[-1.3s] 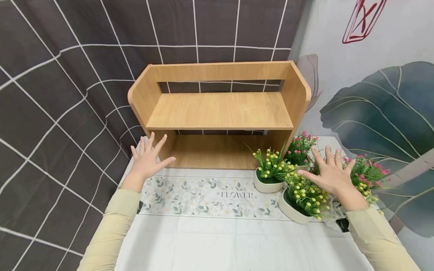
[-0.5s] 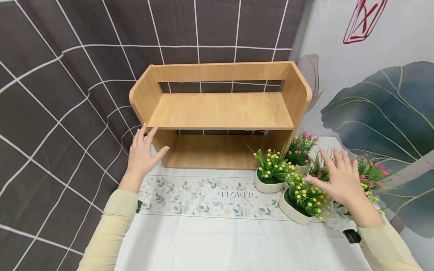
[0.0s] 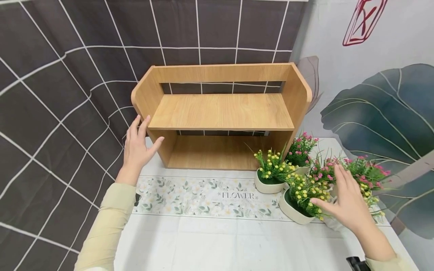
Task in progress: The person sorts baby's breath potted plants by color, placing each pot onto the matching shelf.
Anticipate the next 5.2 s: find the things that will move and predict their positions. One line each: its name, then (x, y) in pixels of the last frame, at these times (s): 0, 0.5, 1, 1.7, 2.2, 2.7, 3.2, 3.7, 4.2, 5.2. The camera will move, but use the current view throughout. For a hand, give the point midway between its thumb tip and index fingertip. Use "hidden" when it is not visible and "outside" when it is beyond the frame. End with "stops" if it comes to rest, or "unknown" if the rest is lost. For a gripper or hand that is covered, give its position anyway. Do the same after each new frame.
yellow baby's breath in oval cream pot: (301, 202) (301, 202) (301, 202) (301, 202) (303, 201) (302, 201) (302, 205) (300, 202) (293, 196) (276, 153)
left hand: (157, 127) (152, 114) (147, 103) (136, 97) (135, 98) (137, 100) stops
right hand: (328, 181) (335, 201) (328, 218) (320, 215) (317, 211) (315, 212) (315, 216) (317, 211) (310, 204) (290, 165)

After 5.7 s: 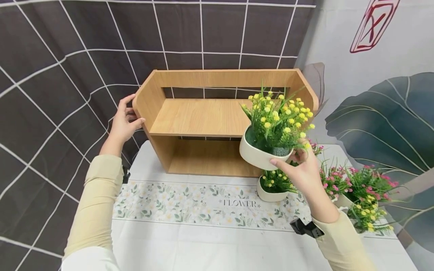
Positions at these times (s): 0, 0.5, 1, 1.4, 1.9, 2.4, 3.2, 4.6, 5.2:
yellow baby's breath in oval cream pot: (272, 135) (256, 122) (245, 119) (238, 117) (231, 114) (224, 111) (208, 105) (182, 100) (181, 100)
right hand: (285, 149) (269, 132) (258, 127) (251, 124) (246, 121) (238, 118) (222, 112) (197, 107) (197, 106)

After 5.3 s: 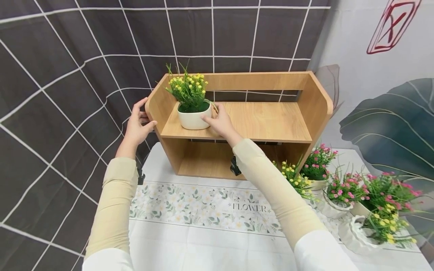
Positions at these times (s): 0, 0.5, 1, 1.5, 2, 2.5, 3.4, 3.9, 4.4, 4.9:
yellow baby's breath in oval cream pot: (292, 184) (292, 184) (292, 184) (292, 184) (292, 184) (292, 184) (292, 184) (292, 184) (292, 191) (288, 192)
right hand: (209, 109) (223, 108) (238, 115) (257, 140) (274, 168) (286, 192) (307, 207) (302, 201) (294, 199) (295, 196)

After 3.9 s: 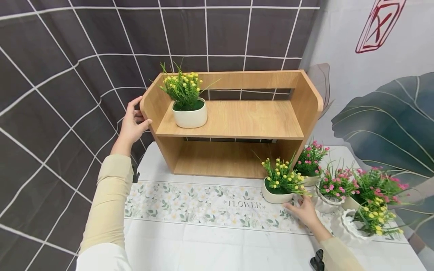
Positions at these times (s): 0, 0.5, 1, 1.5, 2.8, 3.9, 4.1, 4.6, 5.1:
yellow baby's breath in oval cream pot: (280, 182) (281, 183) (278, 184) (271, 186) (268, 159) (259, 122) (255, 119) (249, 113) (242, 107)
right hand: (295, 197) (288, 196) (289, 192) (285, 195) (282, 173) (269, 138) (265, 133) (259, 125) (254, 119)

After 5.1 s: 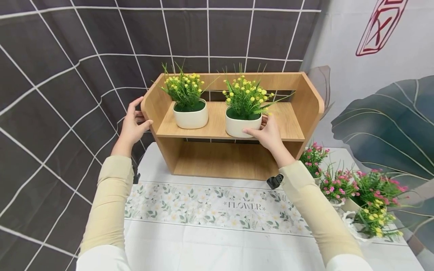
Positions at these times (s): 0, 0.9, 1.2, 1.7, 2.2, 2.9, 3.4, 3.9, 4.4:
yellow baby's breath in oval cream pot: (244, 108) (232, 103) (229, 102) stops
right hand: (255, 121) (243, 112) (240, 111) (238, 111) (245, 113) (260, 132) (274, 152) (292, 171) (306, 194)

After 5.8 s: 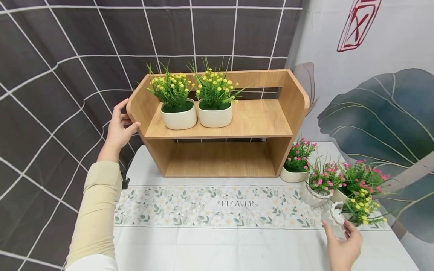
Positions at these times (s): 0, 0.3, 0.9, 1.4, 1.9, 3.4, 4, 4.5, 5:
yellow baby's breath in ruffled white pot: (351, 212) (351, 212) (352, 213) (351, 214) (352, 215) (338, 203) (330, 179) (318, 156) (305, 136)
right hand: (342, 223) (353, 227) (359, 225) (357, 219) (357, 220) (345, 215) (338, 187) (324, 163) (310, 143)

